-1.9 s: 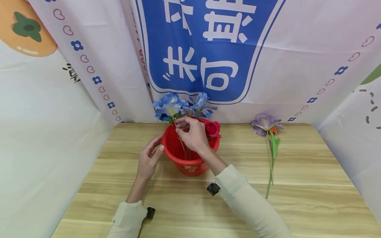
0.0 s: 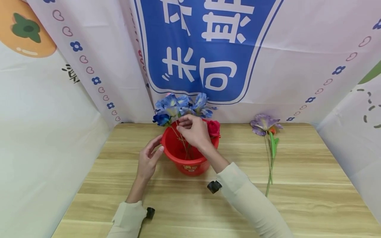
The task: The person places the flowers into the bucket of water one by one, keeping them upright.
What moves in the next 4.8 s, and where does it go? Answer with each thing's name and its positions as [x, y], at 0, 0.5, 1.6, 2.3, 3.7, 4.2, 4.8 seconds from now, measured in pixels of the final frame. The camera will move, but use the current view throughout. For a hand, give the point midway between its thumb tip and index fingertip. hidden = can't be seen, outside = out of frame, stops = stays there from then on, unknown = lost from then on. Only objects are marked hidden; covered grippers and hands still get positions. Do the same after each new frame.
purple iris flower: [264, 126] [264, 126] [264, 126] [264, 126] [264, 126] [265, 126] [270, 116]
right hand: [173, 124] [179, 125] [237, 126] [263, 135] [264, 143] [262, 146] [261, 141]

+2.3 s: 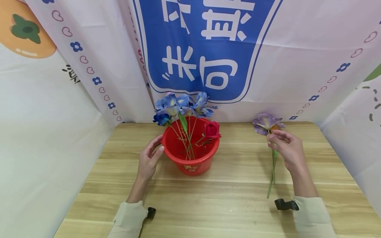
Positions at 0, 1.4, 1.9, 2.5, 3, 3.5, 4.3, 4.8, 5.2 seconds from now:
purple iris flower: [267, 125] [267, 125] [266, 126] [270, 116] [272, 108] [268, 92] [238, 73] [221, 64] [209, 69]
right hand: [264, 134] [266, 142] [264, 145] [263, 140] [263, 136] [254, 125] [226, 110] [209, 103] [198, 107]

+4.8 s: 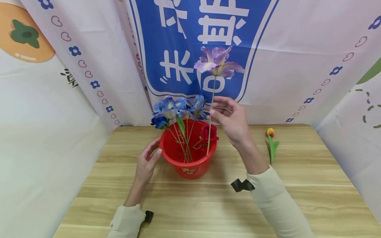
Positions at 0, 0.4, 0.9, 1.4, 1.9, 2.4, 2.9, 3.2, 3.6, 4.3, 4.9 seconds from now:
purple iris flower: [217, 67] [205, 73] [194, 84] [183, 92] [180, 97] [182, 96] [183, 109] stops
right hand: [206, 106] [195, 109] [187, 118] [181, 125] [181, 128] [184, 125] [184, 125] [188, 125] [209, 123] [255, 130] [269, 145]

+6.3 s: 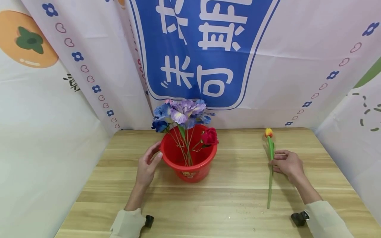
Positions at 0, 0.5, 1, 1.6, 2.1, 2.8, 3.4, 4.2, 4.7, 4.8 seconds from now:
yellow-orange tulip: [272, 156] [272, 143] [269, 134] [265, 125] [259, 117] [247, 108] [231, 102] [210, 113] [202, 117] [201, 118]
right hand: [267, 157] [267, 143] [264, 136] [259, 126] [254, 119] [240, 111] [224, 105] [204, 114] [196, 120] [195, 121]

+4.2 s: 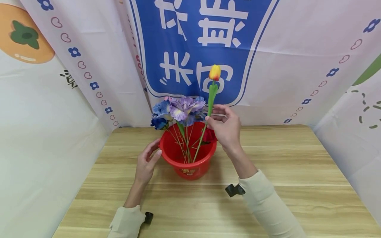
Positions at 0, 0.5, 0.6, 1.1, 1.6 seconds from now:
yellow-orange tulip: [210, 110] [202, 114] [200, 116] [198, 127] [199, 127]
right hand: [204, 112] [196, 117] [195, 118] [199, 120] unknown

